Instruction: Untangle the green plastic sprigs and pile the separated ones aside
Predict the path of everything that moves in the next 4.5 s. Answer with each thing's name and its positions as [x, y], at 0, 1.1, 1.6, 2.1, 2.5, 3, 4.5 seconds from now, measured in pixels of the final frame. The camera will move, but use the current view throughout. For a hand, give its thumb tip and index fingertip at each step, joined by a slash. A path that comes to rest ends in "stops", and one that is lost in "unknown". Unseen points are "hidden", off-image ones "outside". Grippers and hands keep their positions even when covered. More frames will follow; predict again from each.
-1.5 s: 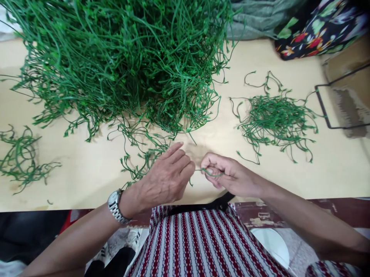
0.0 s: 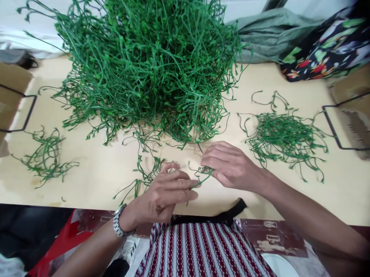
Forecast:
branched green plastic sprig: [202, 173] [203, 172] [198, 166] [196, 169] [195, 175] [203, 177] [202, 177]
left hand: [178, 196]/[197, 199] [197, 172]/[197, 180] [199, 167]/[195, 173] [195, 166]/[192, 167] [195, 171]/[190, 173] [203, 175]/[197, 179] [204, 178]/[200, 174]
right hand: [209, 166]/[202, 166] [201, 174]/[202, 168] [192, 188]/[186, 157] [195, 177]/[200, 184] [195, 182]/[199, 184] [202, 174]/[201, 173] [202, 179]/[200, 181]

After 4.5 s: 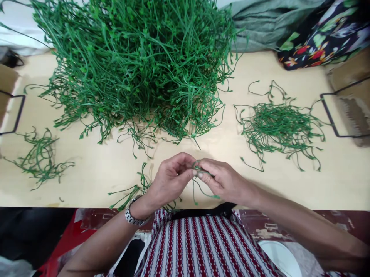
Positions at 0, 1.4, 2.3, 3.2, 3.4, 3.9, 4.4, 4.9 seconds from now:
branched green plastic sprig: [198, 171] [198, 162] [267, 123] hidden hidden hidden hidden hidden
long branched green plastic sprig: [138, 189] [138, 189] [138, 189] [186, 168] [178, 164] [173, 161] [176, 170] [186, 161]
left hand: [199, 172]/[196, 168] [197, 158]/[194, 160] [183, 132]/[174, 133] [182, 173]/[184, 172] [178, 164]/[177, 166] [178, 151]/[175, 153] [178, 148]/[175, 152] [180, 167]/[185, 164]
right hand: [198, 174]/[197, 176] [189, 173]/[181, 160] [254, 133]/[262, 110] [188, 165]/[187, 166] [191, 159]/[184, 159] [205, 157]/[196, 152] [184, 176]/[178, 154] [185, 163]/[187, 164]

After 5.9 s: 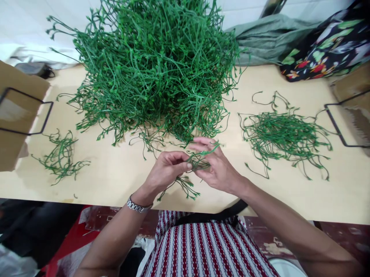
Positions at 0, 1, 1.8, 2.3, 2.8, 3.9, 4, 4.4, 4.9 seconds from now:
long branched green plastic sprig: [195, 163] [209, 159] [185, 159] [199, 160] [200, 160] [199, 155] [200, 155] [186, 162] [169, 170]
left hand: [194, 166]/[190, 168] [216, 158]/[208, 166] [184, 142]/[178, 148] [197, 144]/[191, 149] [199, 151]/[195, 149] [202, 158]/[195, 149] [202, 158]/[194, 148] unknown
right hand: [198, 166]/[190, 151] [216, 149]/[210, 145] [270, 147]/[258, 145] [211, 173]/[203, 146] [203, 166]/[204, 168] [204, 164]/[208, 165] [205, 164]/[208, 164] [210, 188]/[203, 193] [274, 136]/[263, 137]

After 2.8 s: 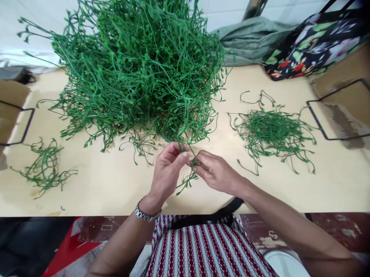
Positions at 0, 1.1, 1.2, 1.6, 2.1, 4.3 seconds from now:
long branched green plastic sprig: [191, 163] [188, 158] [189, 158] [176, 165] [159, 175] [13, 177]
left hand: [189, 154]/[185, 152] [194, 161]/[187, 151] [193, 161]/[185, 151] unknown
right hand: [195, 168]/[196, 170] [196, 166]/[200, 167] [196, 166]/[200, 166] [202, 190]/[196, 196] [261, 135]/[252, 136] unknown

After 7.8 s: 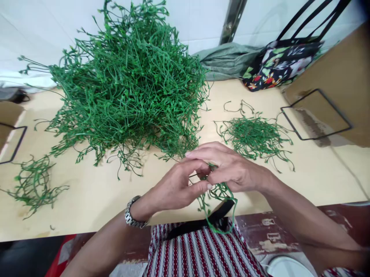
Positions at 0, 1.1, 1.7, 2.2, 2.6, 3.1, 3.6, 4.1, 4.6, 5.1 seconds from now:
tangled green plastic sprig cluster: [215, 194] [199, 179] [197, 176] [197, 177] [200, 175] [201, 174] [201, 174] [205, 174] [205, 178] [207, 188]
left hand: [214, 184]/[211, 181] [196, 175]/[195, 179] [194, 176]/[193, 180] [198, 172]/[193, 176] [203, 178]/[202, 178] [199, 176]/[196, 181] [205, 175]/[201, 180] [204, 172]/[202, 173] [199, 175]/[197, 185] [201, 187]/[207, 189]
right hand: [211, 178]/[211, 187] [209, 175]/[203, 161] [208, 177]/[201, 169] [211, 174]/[206, 176] [211, 175]/[207, 175] [211, 181]/[206, 184] [211, 181]/[207, 172] [197, 182]/[192, 163] [200, 184]/[205, 184] [204, 191]/[208, 192]

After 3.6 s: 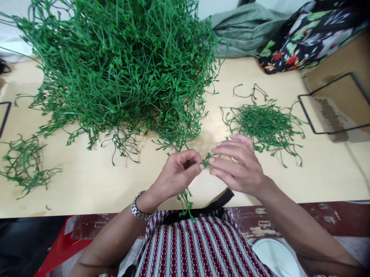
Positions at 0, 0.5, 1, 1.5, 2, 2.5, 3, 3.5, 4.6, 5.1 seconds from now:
tangled green plastic sprig cluster: [202, 165] [206, 165] [205, 169] [206, 179] [203, 178] [208, 181] [201, 176] [206, 169] stops
left hand: [207, 167]/[201, 172] [206, 163]/[204, 164] [200, 165]/[196, 176] [201, 178]/[208, 180] [201, 176]/[198, 177] [202, 177]/[207, 181] [197, 170]/[196, 167] [198, 173]/[203, 174] [205, 169]/[207, 172] [198, 173]/[196, 180]
right hand: [212, 172]/[210, 163] [196, 173]/[193, 152] [200, 174]/[205, 175] [203, 182]/[207, 183] [201, 183]/[201, 177] [209, 166]/[199, 162] [203, 167]/[207, 169] [211, 158]/[216, 161] [204, 178]/[196, 155] [207, 173]/[206, 173]

